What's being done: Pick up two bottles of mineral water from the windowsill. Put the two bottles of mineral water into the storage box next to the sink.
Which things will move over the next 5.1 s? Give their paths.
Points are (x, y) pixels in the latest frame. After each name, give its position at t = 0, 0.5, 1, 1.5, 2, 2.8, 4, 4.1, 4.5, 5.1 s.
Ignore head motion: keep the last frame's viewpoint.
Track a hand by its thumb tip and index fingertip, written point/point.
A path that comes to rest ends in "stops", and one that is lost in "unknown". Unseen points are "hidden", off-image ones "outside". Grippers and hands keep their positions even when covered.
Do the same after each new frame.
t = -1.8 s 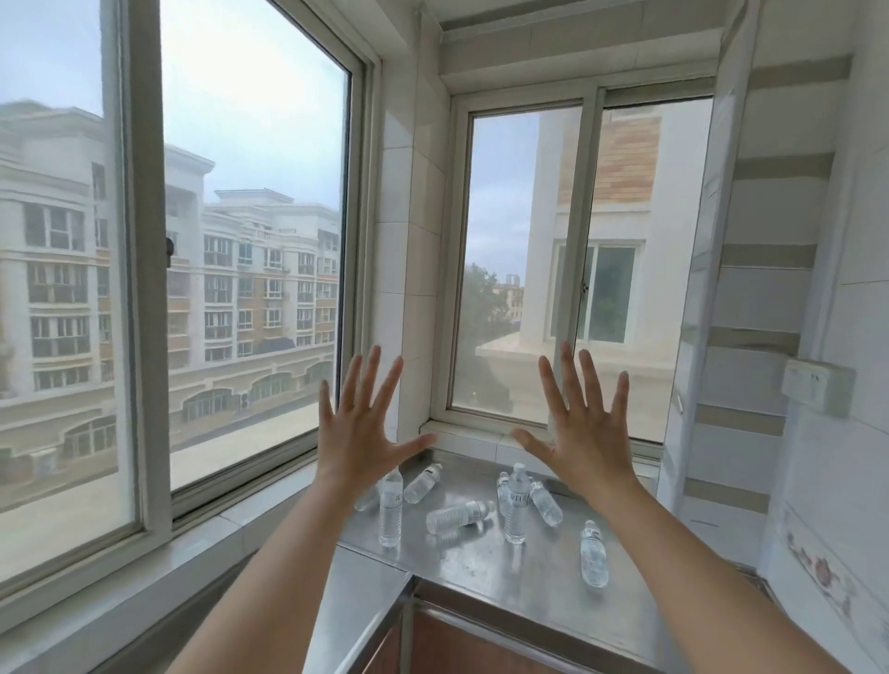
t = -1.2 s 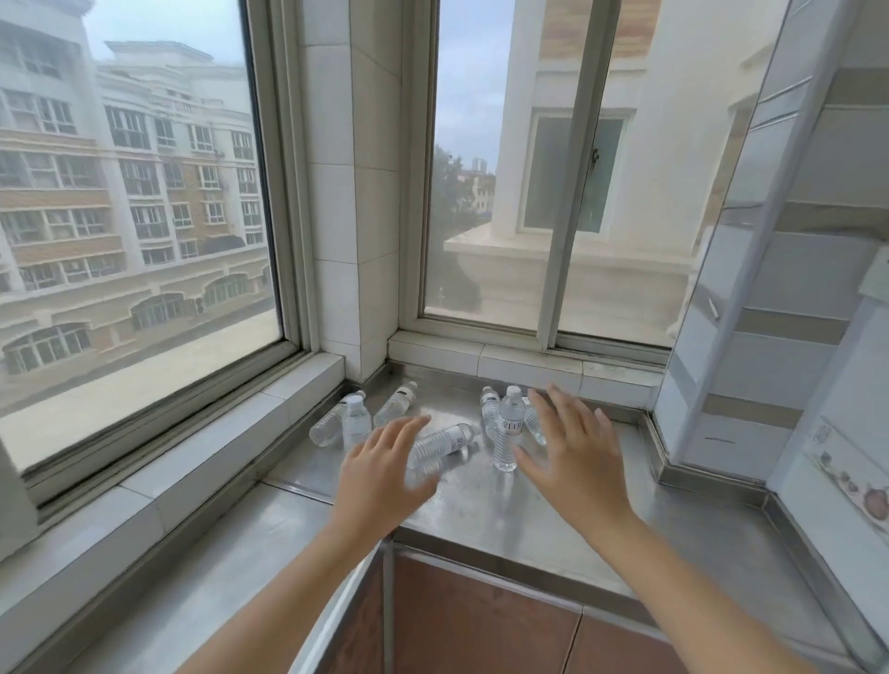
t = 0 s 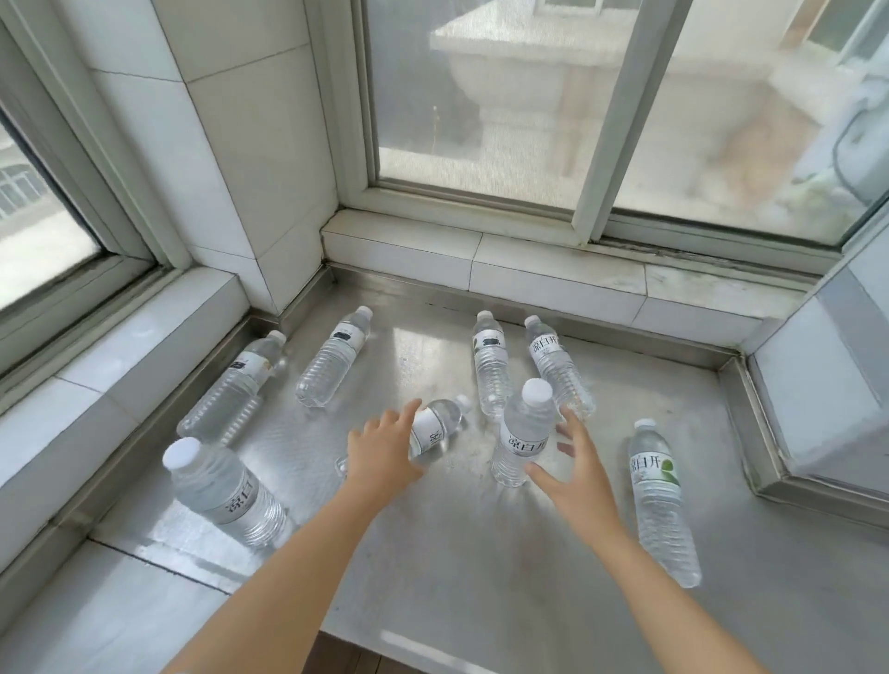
clear water bottle with white cap: (410, 438) (407, 434) (400, 434) (394, 475) outside hidden hidden hidden hidden hidden
clear water bottle with white cap: (524, 435) (524, 434) (521, 436) (559, 470) outside hidden hidden hidden hidden hidden
left hand: (429, 458)/(415, 397) (412, 451)/(412, 405) (424, 456)/(390, 405) (432, 512)/(375, 435) outside unknown
right hand: (523, 466)/(560, 407) (509, 467)/(537, 406) (504, 472)/(534, 410) (523, 507)/(589, 441) outside unknown

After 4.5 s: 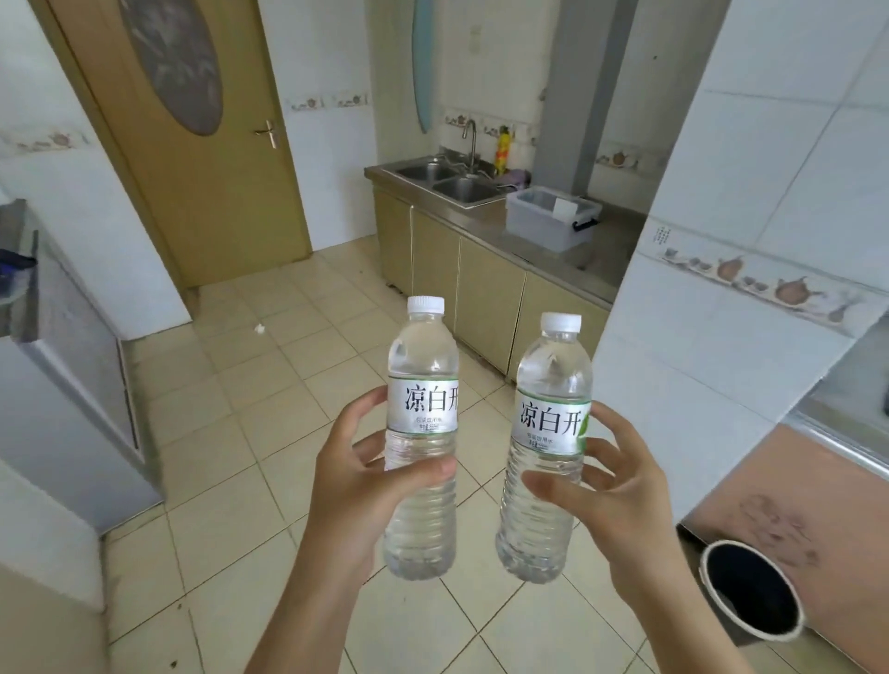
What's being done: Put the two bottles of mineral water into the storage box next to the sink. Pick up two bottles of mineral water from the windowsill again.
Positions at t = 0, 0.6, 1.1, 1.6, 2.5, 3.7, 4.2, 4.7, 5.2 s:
clear water bottle with white cap: (422, 438) (501, 237) (498, 183) (518, 162) (568, 176) (573, 198) (572, 194) (572, 194) hidden
clear water bottle with white cap: (546, 447) (562, 250) (538, 198) (553, 174) (589, 175) (588, 202) (586, 200) (586, 200) hidden
left hand: (460, 476)/(404, 390) (518, 255)/(488, 221) (509, 197)/(492, 173) (526, 173)/(516, 155) (571, 186)/(564, 173) (572, 208)/(574, 194) (570, 178)/(575, 171) (579, 195)/(589, 197) (545, 239)/(562, 244)
right hand: (526, 484)/(572, 408) (551, 270)/(576, 230) (528, 212)/(550, 184) (544, 185)/(563, 167) (577, 181)/(600, 170) (581, 207)/(600, 198) (585, 195)/(596, 189) (582, 207)/(598, 208) (532, 248)/(548, 262)

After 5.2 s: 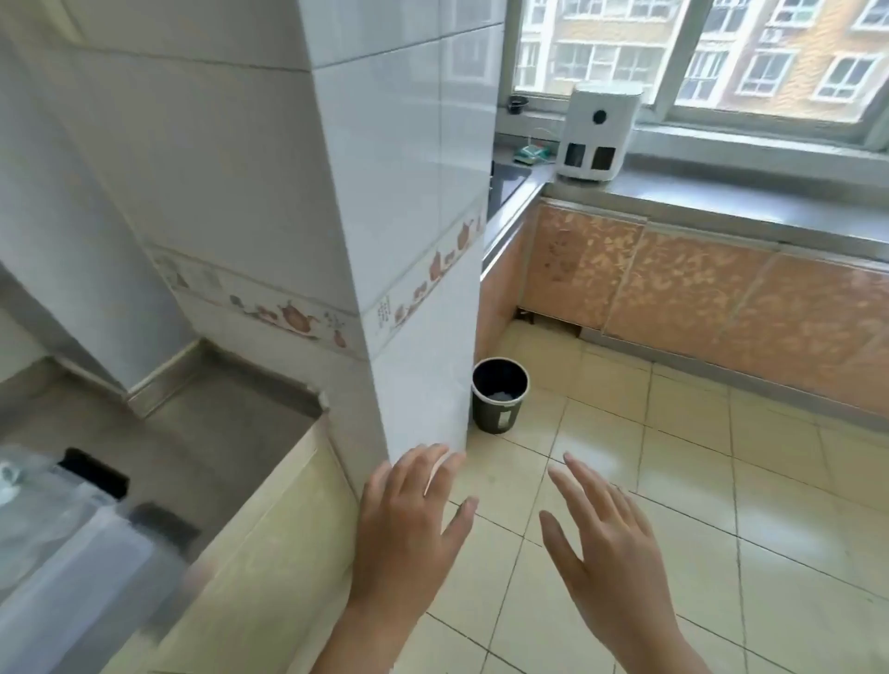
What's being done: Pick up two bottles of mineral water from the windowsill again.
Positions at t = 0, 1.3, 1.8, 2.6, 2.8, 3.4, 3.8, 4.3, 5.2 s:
left hand: (470, 500)/(459, 464) (861, 344)/(855, 331) outside outside outside outside outside outside outside
right hand: (550, 514)/(552, 477) outside outside outside outside outside outside outside outside

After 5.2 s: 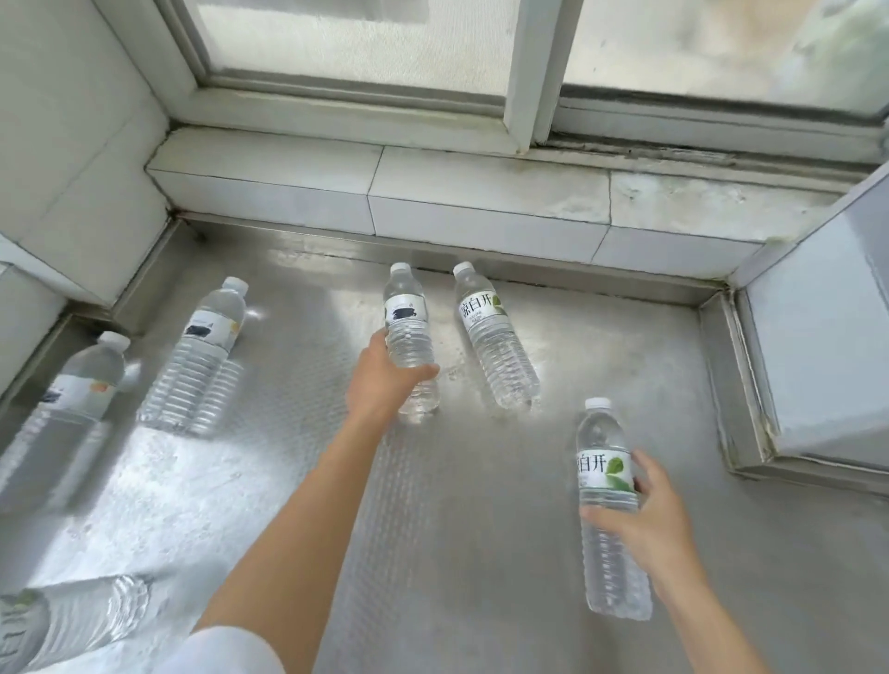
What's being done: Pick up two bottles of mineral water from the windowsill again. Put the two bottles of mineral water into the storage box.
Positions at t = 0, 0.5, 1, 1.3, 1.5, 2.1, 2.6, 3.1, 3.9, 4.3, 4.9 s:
clear water bottle with black-marked label: (410, 341) (420, 354) (535, 466) outside outside hidden hidden hidden hidden hidden hidden
clear water bottle with green leaf label: (610, 506) (606, 507) (697, 637) outside outside hidden hidden hidden hidden hidden hidden
left hand: (439, 368)/(395, 330) (438, 368)/(403, 331) (542, 568)/(517, 415) outside/(745, 661) outside unknown
right hand: (578, 520)/(622, 454) (574, 518)/(625, 449) (656, 653)/(762, 571) outside unknown

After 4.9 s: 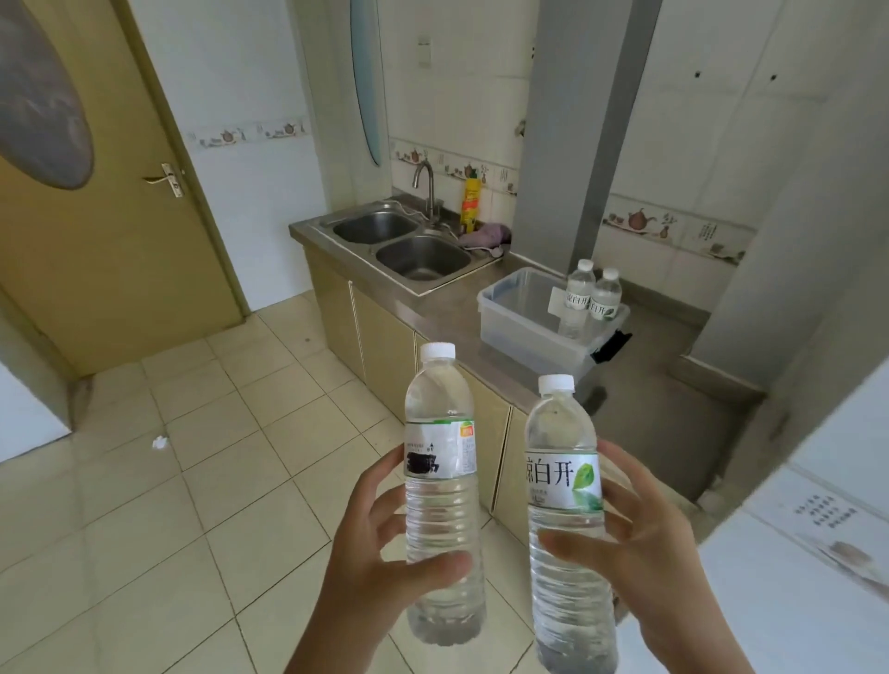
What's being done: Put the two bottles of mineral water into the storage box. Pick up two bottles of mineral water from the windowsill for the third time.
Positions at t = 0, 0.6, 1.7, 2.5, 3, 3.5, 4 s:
clear water bottle with black-marked label: (443, 495) (548, 296) (570, 291) (569, 308) (567, 306) (567, 306) hidden
clear water bottle with green leaf label: (568, 525) (606, 339) (602, 310) (595, 323) stops
left hand: (469, 582)/(416, 451) (566, 333)/(533, 276) (578, 307)/(569, 285) (573, 330)/(565, 298) (585, 278)/(589, 266) (614, 337)/(625, 336) (572, 492)/(604, 496)
right hand: (542, 558)/(580, 445) (590, 338)/(629, 286) (574, 305)/(612, 279) (576, 317)/(598, 290) (602, 306)/(621, 289) (629, 360)/(662, 362) (542, 525)/(584, 571)

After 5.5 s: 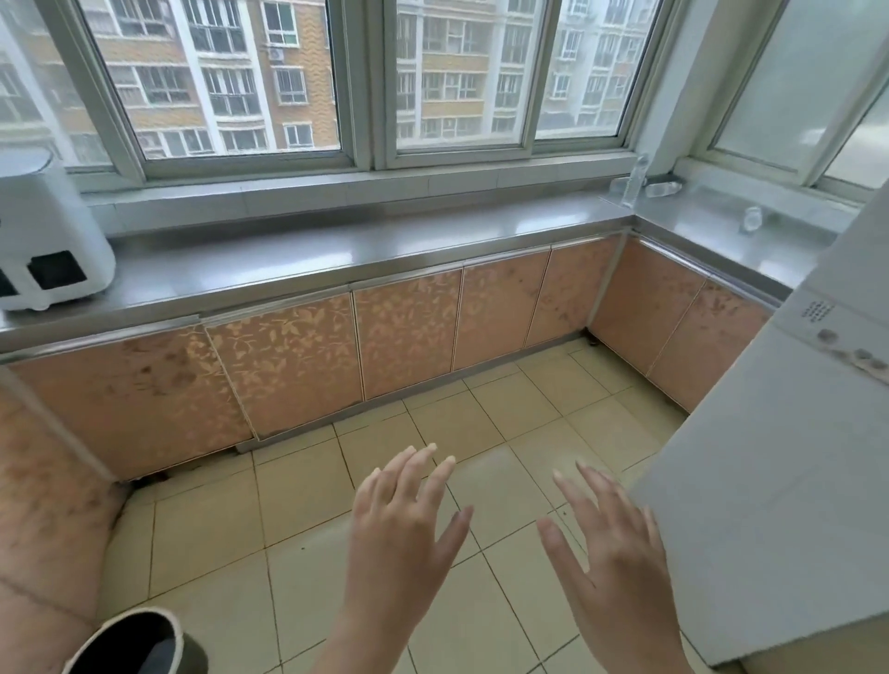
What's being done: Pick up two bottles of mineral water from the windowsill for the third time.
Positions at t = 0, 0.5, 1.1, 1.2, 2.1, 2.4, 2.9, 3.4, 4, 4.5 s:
clear water bottle with white cap: (635, 181) (635, 181) (635, 181) (635, 181) (635, 181) (635, 181) (635, 181) (642, 177) (712, 174) (719, 184)
left hand: (465, 508)/(447, 467) (464, 341)/(453, 317) (492, 252)/(489, 240) (505, 245)/(501, 233) (589, 190)/(585, 185) (612, 174)/(609, 170) (646, 178)/(636, 159) (650, 184)/(642, 175) (722, 174)/(712, 173) (729, 183)/(719, 183)
right hand: (552, 518)/(551, 473) (527, 335)/(533, 328) (530, 244)/(541, 248) (539, 235)/(549, 241) (615, 183)/(623, 183) (635, 170)/(643, 171) (672, 170)/(677, 174) (695, 171)/(697, 176) (732, 198)/(745, 195) (743, 215)/(760, 215)

